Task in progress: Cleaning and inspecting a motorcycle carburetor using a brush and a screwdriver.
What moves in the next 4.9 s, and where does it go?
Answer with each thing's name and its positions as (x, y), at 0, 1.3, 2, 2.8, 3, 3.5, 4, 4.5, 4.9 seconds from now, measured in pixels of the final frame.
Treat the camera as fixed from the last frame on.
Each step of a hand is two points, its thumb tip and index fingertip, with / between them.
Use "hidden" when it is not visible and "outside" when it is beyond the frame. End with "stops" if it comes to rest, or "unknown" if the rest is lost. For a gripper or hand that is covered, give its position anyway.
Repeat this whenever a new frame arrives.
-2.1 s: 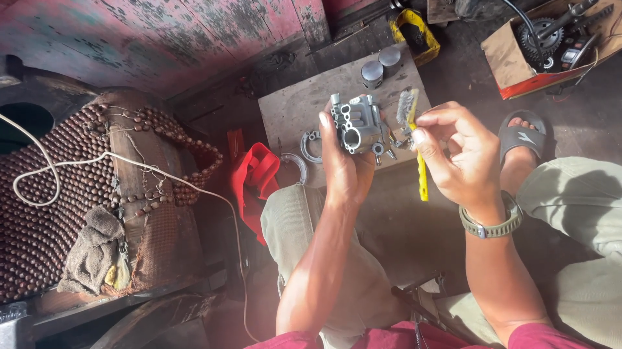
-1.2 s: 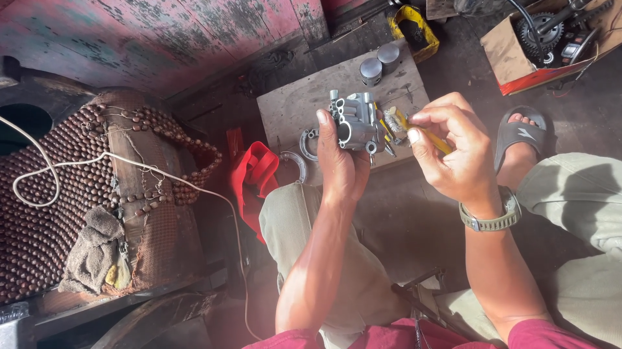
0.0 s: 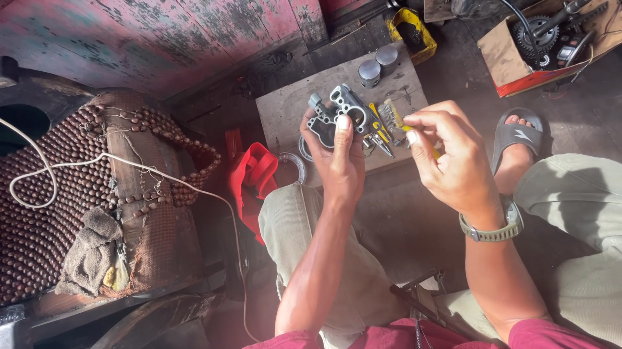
gray metal carburetor: (336, 116) (342, 123) (345, 121) (344, 121) (350, 123) (348, 122) (326, 121) (325, 121) (335, 129)
yellow-handled wire brush: (413, 133) (402, 145) (404, 123) (415, 138) (417, 136) (418, 139) (447, 99) (431, 118) (425, 124)
left hand: (345, 121)/(319, 107) (355, 126)/(324, 107) (320, 126)/(326, 102) (298, 134)/(323, 100) (301, 135)/(325, 99) (303, 134)/(328, 100) (283, 132)/(309, 101) (279, 133)/(308, 101) (286, 129)/(327, 101)
right hand: (412, 129)/(405, 123) (403, 132)/(406, 133) (406, 126)/(413, 132) (386, 130)/(384, 131) (390, 129)/(387, 139) (395, 130)/(391, 144) (449, 103)/(437, 90) (438, 130)/(432, 127) (434, 135)/(425, 131)

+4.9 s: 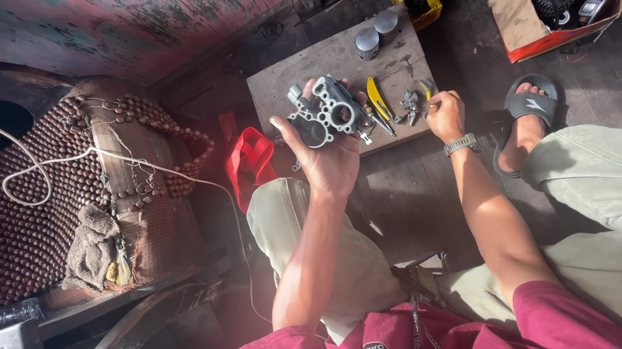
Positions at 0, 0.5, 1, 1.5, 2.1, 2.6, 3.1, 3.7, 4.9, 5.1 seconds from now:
gray metal carburetor: (328, 114) (351, 124) (363, 135) (371, 143) (373, 149) (372, 152) (368, 151) (373, 154) (357, 117) (357, 117)
yellow-handled wire brush: (430, 96) (440, 125) stops
left hand: (273, 117)/(318, 83) (303, 115)/(352, 87) (309, 121)/(368, 98) (311, 119)/(377, 104) (317, 118)/(381, 107) (316, 114)/(380, 107) (318, 111)/(381, 106) (341, 109)/(391, 116) (297, 105)/(350, 74) (298, 101)/(352, 73)
right hand: (439, 108)/(430, 103) (441, 58)/(427, 57) (398, 141)/(383, 103) (399, 144)/(389, 107) (407, 149)/(396, 109) (407, 159)/(401, 110) (440, 173)/(394, 144) (394, 176)/(384, 151) (362, 152)/(381, 135) (362, 153)/(382, 136)

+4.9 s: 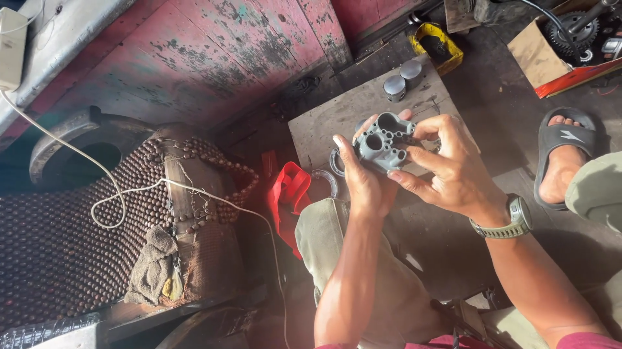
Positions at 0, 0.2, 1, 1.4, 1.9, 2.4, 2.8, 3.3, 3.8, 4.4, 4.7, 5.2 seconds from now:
gray metal carburetor: (385, 143) (386, 144) (386, 144) (384, 147) (376, 149) (374, 151) (371, 156) (375, 154) (368, 163) (344, 177) (343, 169) (370, 160)
left hand: (335, 135)/(378, 110) (336, 132)/(380, 110) (334, 133)/(383, 110) (330, 136)/(380, 113) (327, 136)/(376, 115) (325, 139)/(373, 119) (324, 144)/(369, 122) (329, 141)/(372, 124) (324, 145)/(368, 130) (303, 165)/(344, 152) (302, 158)/(343, 141) (331, 143)/(368, 128)
right hand: (391, 173)/(407, 159) (391, 174)/(409, 159) (390, 177)/(410, 160) (392, 180)/(408, 165) (384, 183)/(402, 166) (381, 182)/(401, 169) (382, 187)/(396, 179) (376, 190)/(394, 171) (372, 193)/(389, 179) (362, 209)/(359, 188) (436, 148)/(425, 155) (458, 120)/(460, 87)

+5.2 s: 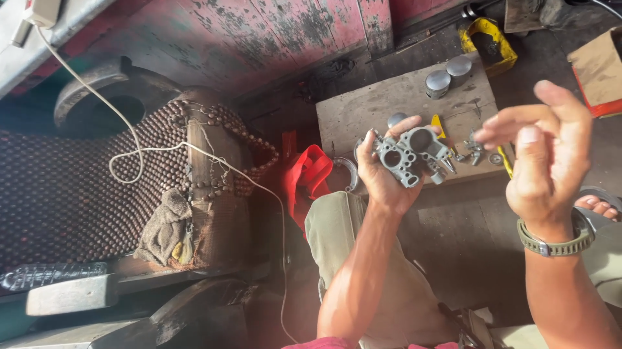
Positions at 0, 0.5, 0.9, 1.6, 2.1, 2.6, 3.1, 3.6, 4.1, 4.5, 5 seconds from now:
gray metal carburetor: (412, 155) (448, 151) (456, 151) (456, 156) (455, 160) (479, 165) (486, 178) (480, 176) (486, 169) (482, 156) (405, 149)
left hand: (373, 131)/(418, 121) (399, 123)/(424, 122) (409, 126)/(425, 121) (415, 128)/(435, 122) (417, 126)/(431, 127) (434, 137)/(445, 136) (434, 160)/(423, 173) (431, 147)/(412, 171) (427, 152)/(423, 170) (412, 136)/(430, 148) (363, 129)/(398, 120)
right hand: (531, 128)/(541, 91) (440, 185)/(463, 112) (431, 175)/(467, 115) (437, 176)/(469, 123) (438, 180)/(467, 125) (463, 188)/(487, 126) (477, 204)/(482, 141) (469, 199)/(476, 141) (479, 196)/(482, 134) (470, 177)/(486, 120) (485, 147)/(492, 93)

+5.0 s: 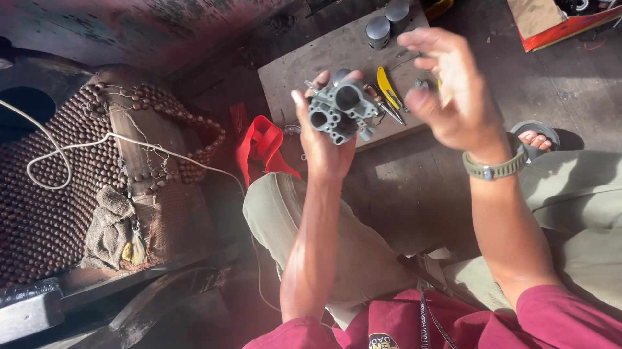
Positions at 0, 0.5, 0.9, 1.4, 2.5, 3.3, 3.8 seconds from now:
gray metal carburetor: (341, 110) (339, 105) (333, 111) (333, 99) (376, 107) (387, 123) (389, 125)
yellow and black screwdriver: (382, 103) (382, 103) (376, 99) (394, 48) (534, 81) (520, 95) (516, 95)
left hand: (294, 93)/(329, 79) (281, 96)/(319, 79) (285, 97)/(318, 83) (292, 94)/(321, 75) (395, 126)/(370, 95) (395, 143)/(392, 105) (394, 148)/(395, 106)
right hand: (413, 96)/(417, 35) (392, 98)/(390, 91) (387, 116)/(390, 112) (398, 85)/(403, 81) (492, 98)/(486, 68) (468, 105)/(477, 87) (456, 110)/(463, 88)

